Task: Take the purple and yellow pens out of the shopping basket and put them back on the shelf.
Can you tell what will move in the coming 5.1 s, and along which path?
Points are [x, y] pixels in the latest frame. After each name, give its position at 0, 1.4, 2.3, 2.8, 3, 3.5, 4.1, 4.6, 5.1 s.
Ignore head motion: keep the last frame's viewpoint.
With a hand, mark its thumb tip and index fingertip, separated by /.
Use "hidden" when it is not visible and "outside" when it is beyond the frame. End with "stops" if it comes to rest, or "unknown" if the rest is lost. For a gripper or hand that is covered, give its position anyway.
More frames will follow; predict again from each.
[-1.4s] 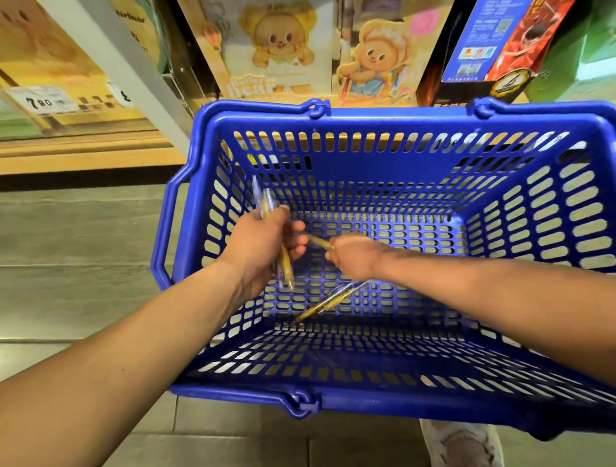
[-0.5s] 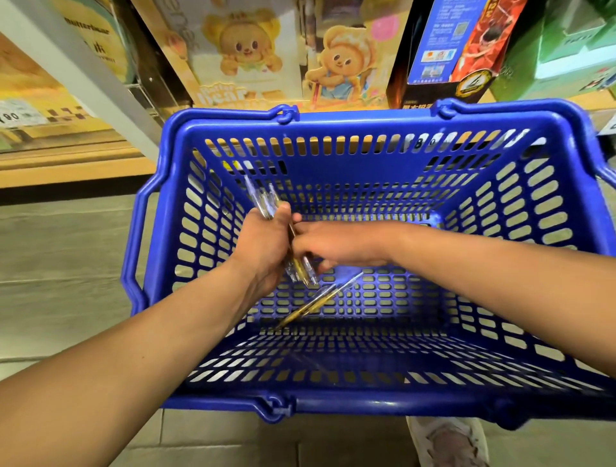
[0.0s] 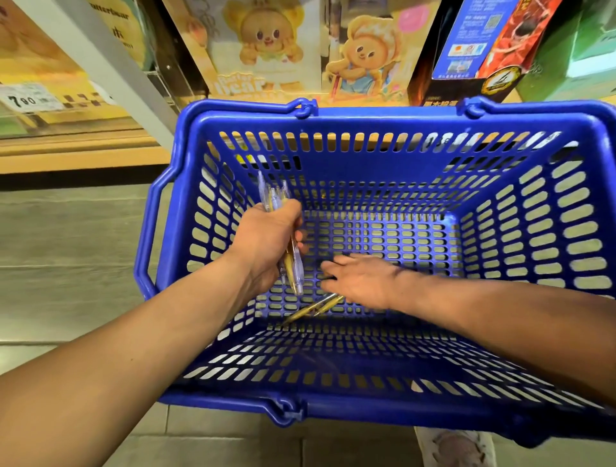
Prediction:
bunch of purple and yellow pens: [285, 238] [308, 232] hidden hidden hidden hidden hidden hidden hidden
purple and yellow pen: [314, 308] [335, 197] hidden hidden hidden hidden hidden hidden hidden
left hand: [300, 212]/[293, 214] [308, 198]/[312, 206] unknown
right hand: [355, 286]/[322, 279] [333, 229]/[330, 240] unknown

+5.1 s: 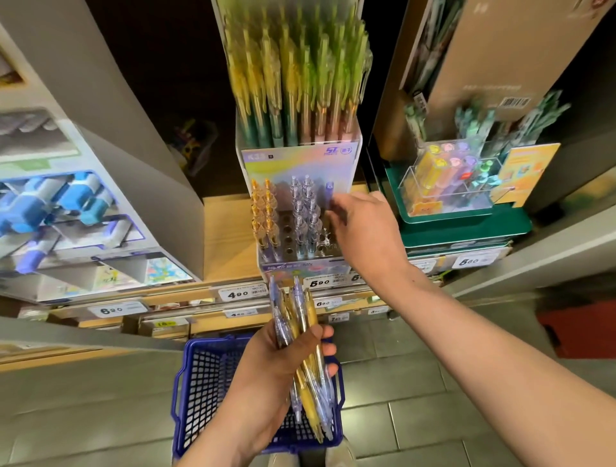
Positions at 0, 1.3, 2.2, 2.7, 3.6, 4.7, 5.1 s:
bunch of purple and yellow pens: [303, 356] [299, 350] [282, 337] [293, 351] [293, 349] [291, 343] [287, 347]
purple and yellow pen: hidden [326, 324] [303, 301] [317, 341] [345, 195] [340, 203] [340, 203]
purple and yellow pen: hidden hidden hidden hidden hidden [309, 303] [359, 206]
left hand: [318, 333]/[320, 323] [312, 319]/[322, 314] [287, 309]/[300, 300] [305, 320]/[317, 320] [304, 324]/[308, 315] [300, 308]/[313, 302] [292, 314]/[301, 309]
right hand: [333, 209]/[330, 209] [321, 289]/[320, 289] [333, 308]/[330, 324] [301, 300]/[302, 292] [355, 181]/[354, 177] [316, 287]/[309, 275] [377, 198]/[376, 194]

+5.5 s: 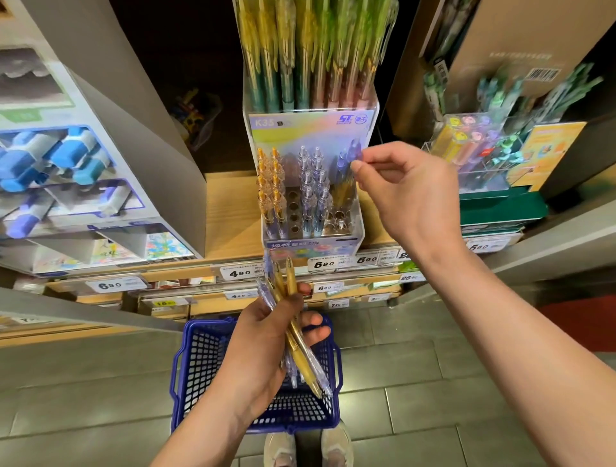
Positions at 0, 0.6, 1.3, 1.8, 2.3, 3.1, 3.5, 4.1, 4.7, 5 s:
bunch of purple and yellow pens: [294, 329] [297, 330] [284, 321] [292, 335] [284, 326] [293, 330] [293, 331] [296, 339] [267, 318] [275, 318]
purple and yellow pen: [348, 173] [342, 191] [342, 191] hidden hidden hidden hidden hidden hidden hidden
purple and yellow pen: hidden hidden [312, 277] [325, 336] [360, 228] [365, 169] [354, 190] stops
purple and yellow pen: hidden hidden hidden hidden hidden hidden hidden [308, 307] [344, 266] [320, 285]
left hand: [300, 295]/[310, 288] [312, 300]/[318, 297] [283, 285]/[296, 281] [311, 299]/[322, 298] [296, 289]/[306, 289] [301, 298]/[315, 291] [300, 293]/[314, 286] [308, 294]/[324, 295] [272, 282]/[282, 285] [296, 281]/[300, 284]
right hand: [355, 163]/[356, 157] [341, 210]/[344, 212] [351, 280]/[349, 277] [310, 280]/[305, 279] [388, 191]/[379, 198] [392, 143]/[384, 143] [367, 179]/[365, 176] [306, 270]/[304, 270] [394, 262]/[383, 264] [365, 295]/[356, 300]

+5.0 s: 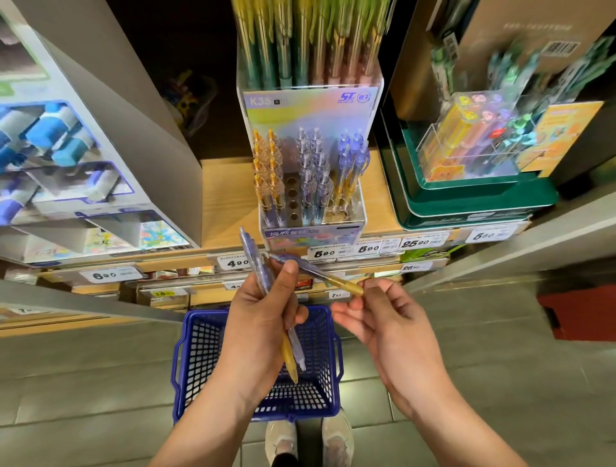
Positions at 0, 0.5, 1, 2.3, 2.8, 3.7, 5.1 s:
bunch of purple and yellow pens: [273, 308] [279, 308] [287, 316] [291, 311] [298, 313] [316, 329] [314, 313]
purple and yellow pen: [320, 274] [318, 314] [384, 139] [347, 185] [348, 187] hidden hidden
purple and yellow pen: hidden hidden hidden hidden hidden [398, 149] [361, 188]
left hand: [294, 270]/[299, 273] [311, 280]/[310, 280] [290, 270]/[307, 282] [302, 274]/[318, 279] [310, 280]/[331, 284] [326, 292]/[339, 281] [318, 281]/[328, 269]
right hand: [367, 285]/[357, 290] [316, 287]/[311, 273] [402, 130]/[404, 121] [358, 174]/[357, 169] [320, 242]/[321, 243] [414, 139]/[413, 133] [336, 265]/[336, 254]

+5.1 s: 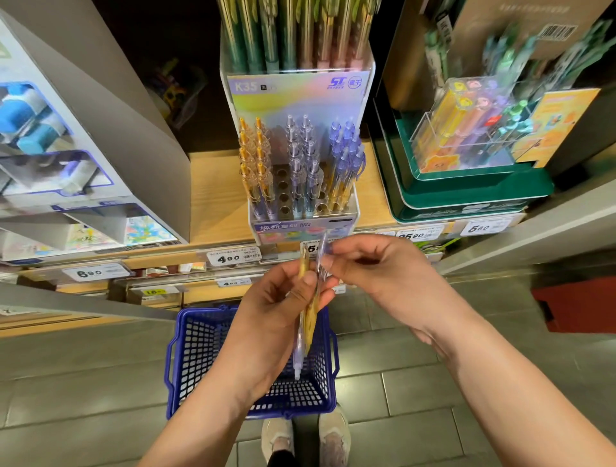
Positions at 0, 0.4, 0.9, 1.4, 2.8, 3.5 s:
purple and yellow pen: [317, 289] [371, 156] [339, 189] [339, 185] hidden hidden
purple and yellow pen: hidden [292, 304] [291, 304] [296, 273] [368, 161] [353, 183]
left hand: [309, 275]/[320, 263] [292, 268]/[304, 259] [288, 269]/[299, 260] [273, 252]/[281, 256] [297, 256]/[311, 252] [297, 257]/[311, 254]
right hand: [328, 258]/[328, 248] [386, 143]/[395, 135] [340, 183]/[345, 176] [313, 317]/[313, 273] [384, 154]/[391, 139] [363, 179]/[363, 167]

